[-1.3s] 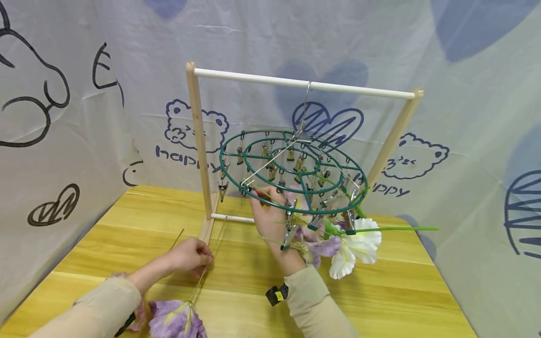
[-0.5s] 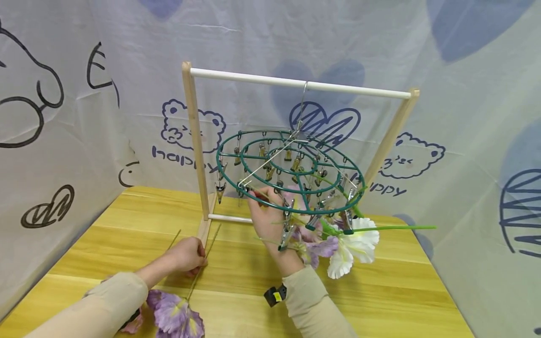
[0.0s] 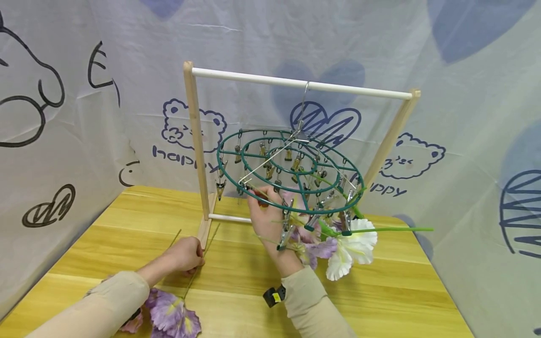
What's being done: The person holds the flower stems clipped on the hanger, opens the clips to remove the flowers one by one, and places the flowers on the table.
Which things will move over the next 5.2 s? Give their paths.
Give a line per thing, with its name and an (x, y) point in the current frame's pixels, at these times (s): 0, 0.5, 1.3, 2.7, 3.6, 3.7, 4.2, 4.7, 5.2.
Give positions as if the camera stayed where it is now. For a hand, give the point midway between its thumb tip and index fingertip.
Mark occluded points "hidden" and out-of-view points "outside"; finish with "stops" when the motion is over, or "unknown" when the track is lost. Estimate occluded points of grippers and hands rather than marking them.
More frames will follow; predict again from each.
purple artificial flower: (176, 312) (173, 313) (151, 302) stops
purple artificial flower: (314, 246) (314, 246) (314, 246) (314, 246) (314, 246) (265, 264) (251, 264) (253, 279) (266, 285)
left hand: (204, 257) (203, 256) (207, 235) (227, 214) (239, 224) (242, 225) (250, 223) (245, 220) (245, 221)
right hand: (249, 192) (247, 192) (232, 208) (242, 252) (273, 225) (271, 222) (262, 219) (260, 225) (261, 224)

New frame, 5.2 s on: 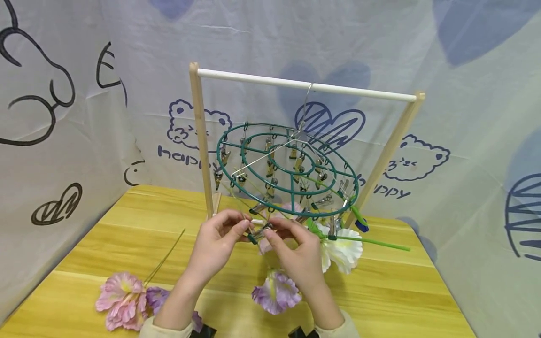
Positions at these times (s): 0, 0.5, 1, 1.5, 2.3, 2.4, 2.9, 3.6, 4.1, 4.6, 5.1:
purple artificial flower: (275, 284) (272, 284) (270, 282) (273, 284) (272, 285) (272, 286) (274, 285) (264, 287) (264, 285) (256, 286) (243, 296)
left hand: (249, 221) (250, 221) (249, 222) (250, 222) (246, 221) (246, 221) (245, 220) (242, 217) (235, 214) (224, 213) (227, 220)
right hand: (266, 224) (264, 227) (265, 228) (266, 227) (267, 227) (267, 227) (268, 226) (270, 225) (274, 223) stops

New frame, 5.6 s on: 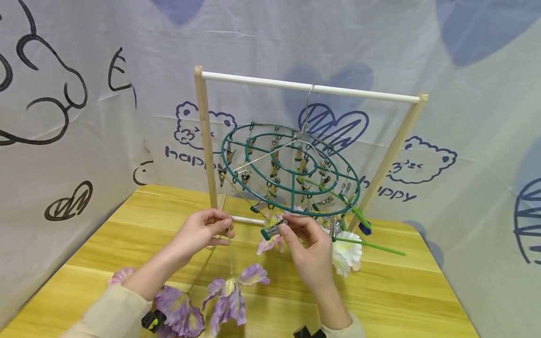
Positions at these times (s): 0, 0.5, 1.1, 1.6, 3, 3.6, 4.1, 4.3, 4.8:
purple artificial flower: (232, 292) (226, 296) (221, 293) (221, 297) stops
left hand: (232, 219) (239, 226) (240, 232) (239, 243) (237, 248) (241, 232) (239, 217) (237, 213) (233, 202)

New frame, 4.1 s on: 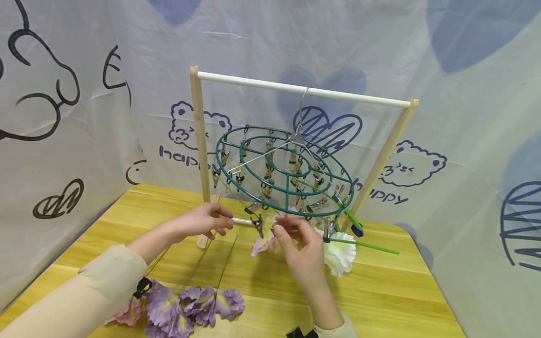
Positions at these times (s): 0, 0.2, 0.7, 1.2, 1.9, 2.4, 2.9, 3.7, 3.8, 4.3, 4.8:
pink artificial flower: (267, 239) (267, 239) (267, 239) (267, 239) (267, 239) (261, 225) (266, 220) (259, 248) (259, 248) (257, 251) (256, 251)
left hand: (233, 218) (231, 214) (227, 202) (231, 197) (236, 191) (237, 192) (237, 196) (232, 195) (232, 195) (233, 195) (236, 198)
right hand: (274, 222) (273, 222) (270, 220) (265, 217) (266, 205) (256, 199) (257, 199) (256, 200) stops

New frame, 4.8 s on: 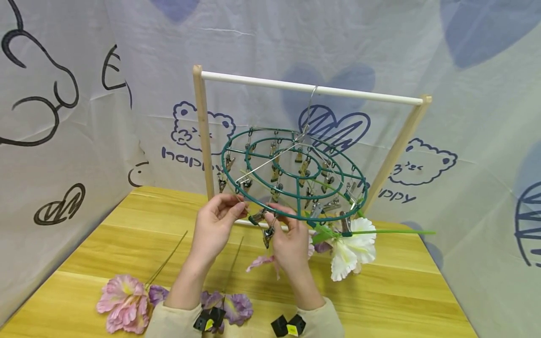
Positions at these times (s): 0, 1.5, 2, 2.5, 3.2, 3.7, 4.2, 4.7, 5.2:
pink artificial flower: (267, 259) (265, 265) (268, 266) (266, 269) (270, 284) (260, 295) (256, 297) (255, 302) (254, 306)
left hand: (243, 201) (242, 204) (240, 203) (240, 204) (254, 214) (256, 218) (262, 222) (265, 237) (265, 249)
right hand: (264, 207) (268, 206) (270, 204) (275, 204) (280, 204) (280, 207) (284, 207) stops

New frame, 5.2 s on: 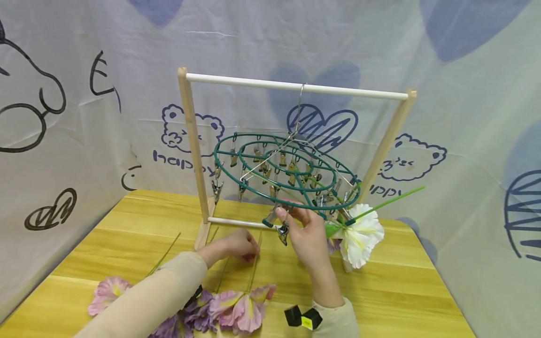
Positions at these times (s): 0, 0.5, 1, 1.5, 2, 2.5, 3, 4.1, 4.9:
left hand: (257, 248) (255, 249) (254, 247) (254, 246) (255, 231) (257, 217) (256, 215) (276, 218) (275, 207)
right hand: (275, 205) (274, 205) (274, 206) (266, 213) (262, 219) (264, 223) (285, 224) (303, 221) (295, 212)

